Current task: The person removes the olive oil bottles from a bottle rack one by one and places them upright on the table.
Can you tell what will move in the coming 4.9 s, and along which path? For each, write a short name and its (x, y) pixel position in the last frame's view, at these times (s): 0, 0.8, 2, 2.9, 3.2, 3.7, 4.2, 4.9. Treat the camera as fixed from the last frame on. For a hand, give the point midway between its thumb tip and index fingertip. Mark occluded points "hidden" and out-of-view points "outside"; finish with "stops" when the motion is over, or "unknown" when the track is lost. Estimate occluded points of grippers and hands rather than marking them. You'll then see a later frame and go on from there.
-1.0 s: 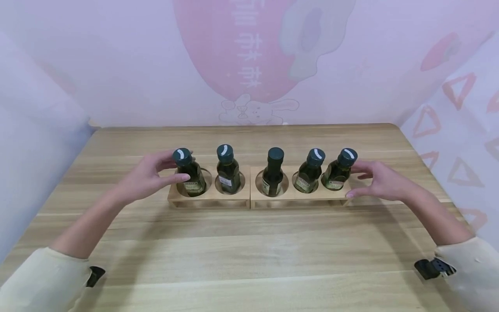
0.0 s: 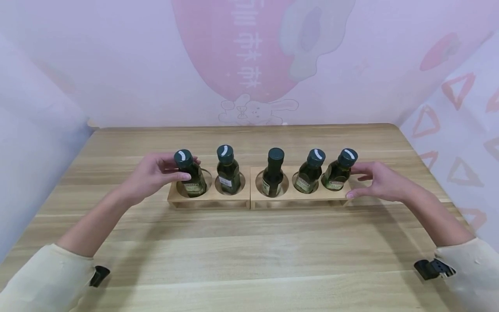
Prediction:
green olive oil bottle with white-marked cap: (190, 174) (190, 172) (183, 159) (179, 148) (174, 141) (172, 134) stops
left hand: (186, 169) (185, 167) (179, 152) (175, 139) (170, 131) (168, 126) stops

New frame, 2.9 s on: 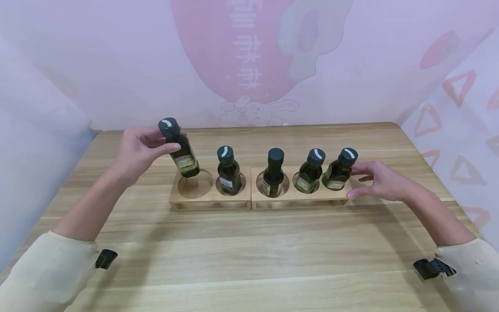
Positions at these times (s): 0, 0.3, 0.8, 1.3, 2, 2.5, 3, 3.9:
green olive oil bottle with white-marked cap: (180, 149) (176, 143) (173, 136) (173, 136) (173, 137) (175, 140) (176, 141) (179, 142)
left hand: (176, 141) (171, 133) (169, 128) (168, 127) (168, 127) (170, 130) stops

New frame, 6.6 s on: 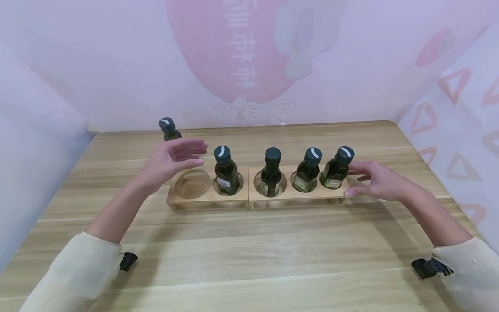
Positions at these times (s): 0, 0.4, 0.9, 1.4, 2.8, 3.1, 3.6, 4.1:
left hand: (196, 152) (206, 153) (211, 155) (221, 166) (222, 164) stops

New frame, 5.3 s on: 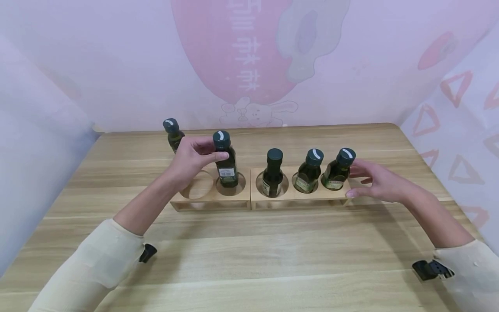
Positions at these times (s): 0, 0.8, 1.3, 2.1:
green olive oil bottle with white sticker: (225, 159) (227, 151) (225, 144) (224, 141)
left hand: (220, 151) (222, 140) (221, 135) (219, 131)

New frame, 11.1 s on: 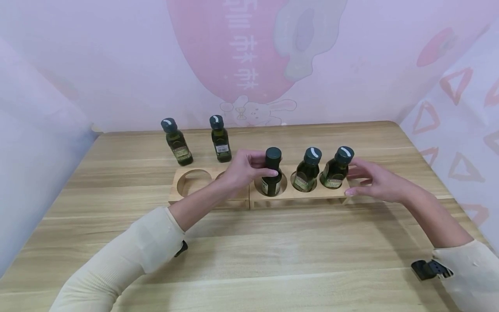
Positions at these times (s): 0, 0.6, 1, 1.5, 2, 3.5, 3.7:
dark olive oil bottle with plain cap: (272, 172) (272, 170) (271, 170) (272, 168) (270, 165) (270, 150) (269, 147)
left hand: (269, 165) (268, 164) (268, 163) (268, 162) (267, 157) (267, 139) (267, 136)

